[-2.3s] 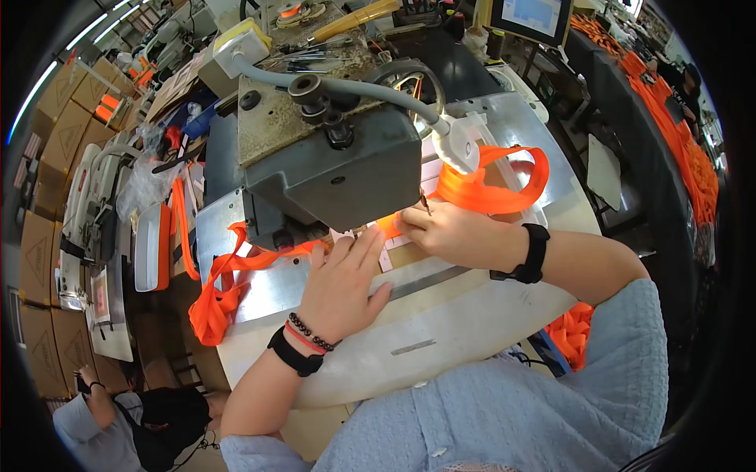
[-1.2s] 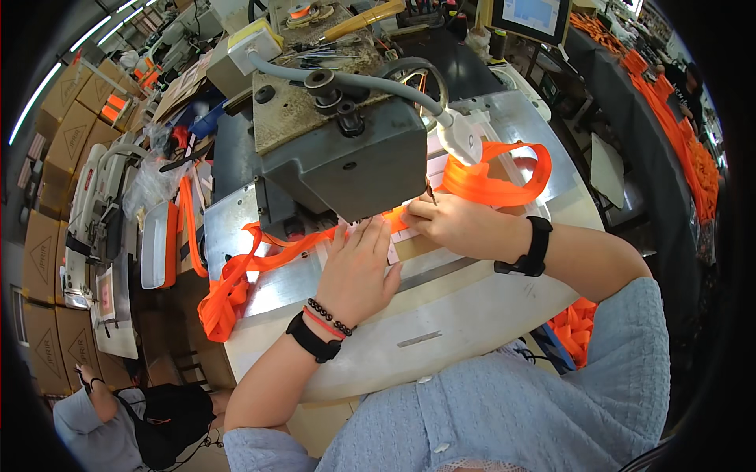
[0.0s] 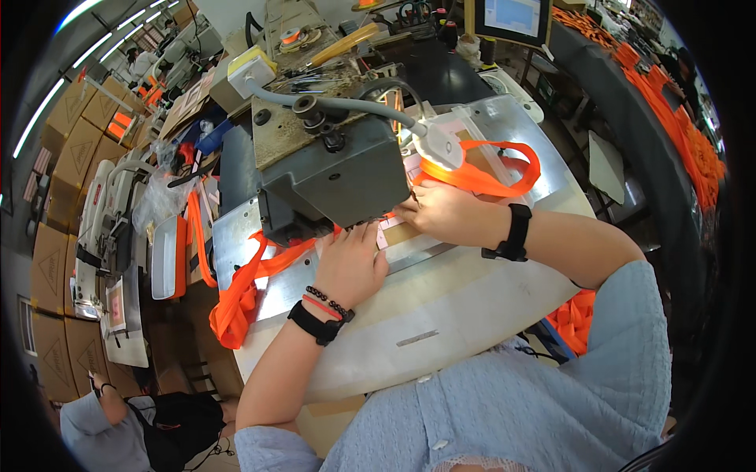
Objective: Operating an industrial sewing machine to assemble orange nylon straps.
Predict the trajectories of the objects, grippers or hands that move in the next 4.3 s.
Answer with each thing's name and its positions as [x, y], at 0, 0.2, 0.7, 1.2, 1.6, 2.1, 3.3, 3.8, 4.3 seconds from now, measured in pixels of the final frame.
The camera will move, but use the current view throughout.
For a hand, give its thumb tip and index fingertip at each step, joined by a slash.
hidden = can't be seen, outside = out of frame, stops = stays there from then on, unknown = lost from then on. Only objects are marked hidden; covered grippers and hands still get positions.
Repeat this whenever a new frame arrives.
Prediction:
orange nylon strap: [470, 179] [466, 182] [430, 217] [348, 321] [228, 278] [243, 272] [242, 278] stops
orange nylon strap: hidden hidden hidden hidden hidden hidden [706, 243] [644, 226] [469, 235]
left hand: [381, 255]/[373, 223] [381, 274]/[376, 234] [430, 302]/[435, 283] [313, 295]/[324, 300] [219, 291]/[210, 282] [269, 303]/[257, 271] [471, 355]/[499, 313] [587, 339]/[591, 330] [365, 340]/[374, 341]
right hand: [418, 220]/[399, 206] [438, 235]/[420, 214] [457, 226]/[436, 218] [437, 320]/[400, 283] [677, 257]/[662, 222] [672, 308]/[672, 299] unknown

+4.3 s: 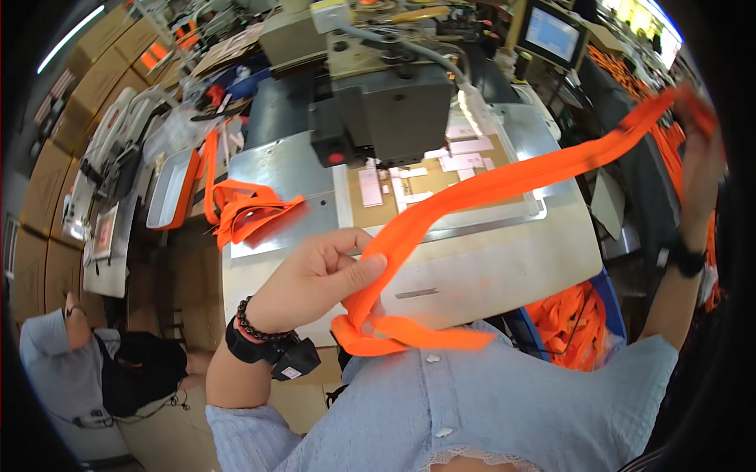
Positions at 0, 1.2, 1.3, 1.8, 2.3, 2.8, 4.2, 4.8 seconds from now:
orange nylon strap: [496, 183] [434, 196] [429, 212] [493, 246] [373, 283] [439, 268] [467, 237] [462, 244]
left hand: [384, 262]/[387, 271] [405, 223]/[410, 239] [403, 204]/[424, 220] [385, 235]/[413, 227] [161, 286]/[158, 243] [334, 270]/[341, 248] [440, 209]/[434, 211] [401, 215]/[398, 200]

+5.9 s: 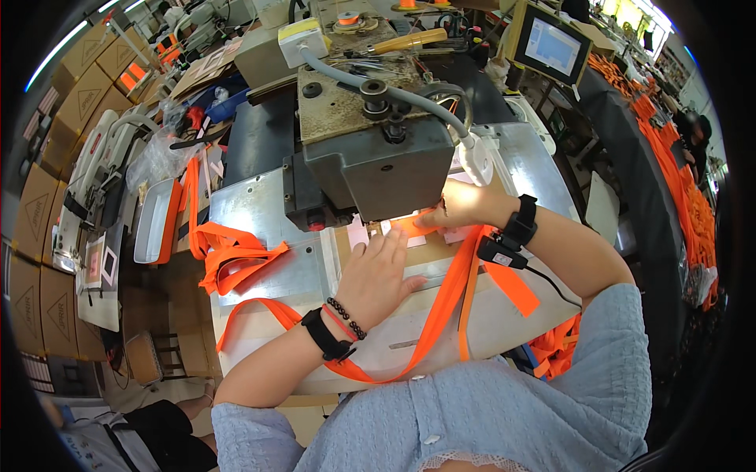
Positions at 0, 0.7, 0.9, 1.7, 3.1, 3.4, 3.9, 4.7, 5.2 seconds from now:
orange nylon strap: [451, 283] [463, 255] [450, 275] [509, 240] [455, 217] [434, 223] [524, 200] [532, 200] [534, 199]
left hand: [421, 281]/[402, 234] [383, 257]/[402, 235] [383, 258]/[401, 236] [384, 253]/[401, 234] [376, 269]/[399, 234] [377, 269]/[395, 242] [380, 266]/[398, 237] [404, 282]/[404, 238] [405, 279]/[399, 234]
right hand: [418, 225]/[437, 224] [440, 345]/[424, 338] [488, 279]/[474, 265] [371, 352]/[360, 342] [442, 217]/[443, 215] [435, 222]/[437, 224] [422, 225]/[433, 216] stops

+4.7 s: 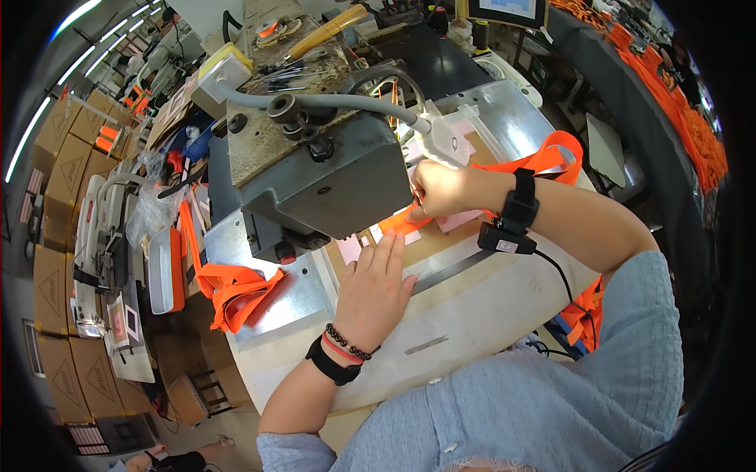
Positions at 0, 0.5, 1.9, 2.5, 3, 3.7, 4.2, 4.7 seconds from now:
orange nylon strap: [526, 163] [528, 162] [482, 169] [488, 168] [482, 175] [505, 167] stops
right hand: [412, 219]/[431, 206] [412, 220]/[430, 206] [528, 84]/[539, 73] [544, 140]/[552, 137] [545, 136]/[547, 126] [417, 219]/[434, 216] [405, 220]/[431, 209] [406, 227]/[412, 208]

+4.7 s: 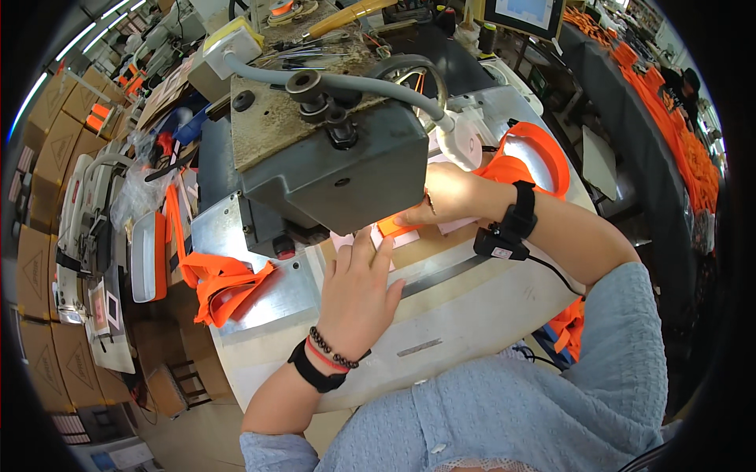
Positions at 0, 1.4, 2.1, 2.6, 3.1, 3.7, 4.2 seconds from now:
orange nylon strap: [506, 172] [505, 173] [499, 178] [504, 178] [497, 177] [512, 189] [500, 168]
left hand: [399, 282]/[386, 240] [415, 283]/[388, 232] [412, 284]/[381, 234] [421, 280]/[404, 229] [432, 277]/[403, 219] [429, 272]/[402, 224] [428, 277]/[405, 238]
right hand: [403, 226]/[409, 207] [401, 226]/[417, 212] [546, 209]/[553, 158] [553, 191]/[568, 174] [520, 209]/[507, 193] [436, 231]/[430, 229] [400, 221]/[401, 211]

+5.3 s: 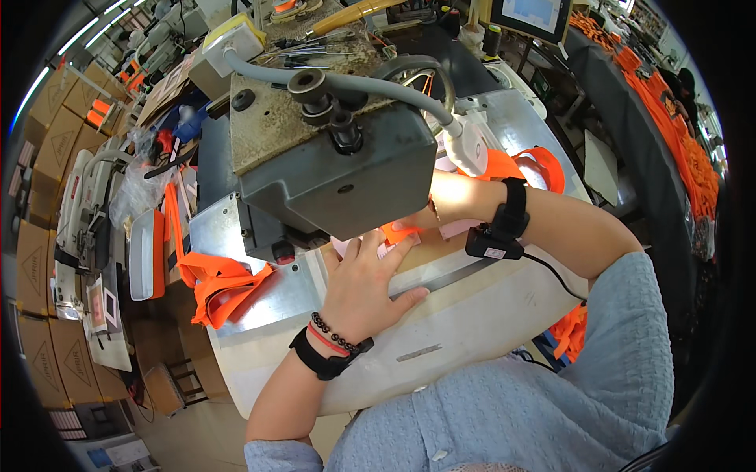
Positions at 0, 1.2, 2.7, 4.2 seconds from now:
orange nylon strap: [499, 168] [497, 162] [479, 198] [479, 189]
left hand: [421, 295]/[412, 239] [420, 290]/[390, 242] [399, 289]/[383, 238] [392, 289]/[380, 231]
right hand: [398, 227]/[398, 212] [395, 228]/[392, 203] [432, 245]/[411, 230] [433, 237]/[408, 219]

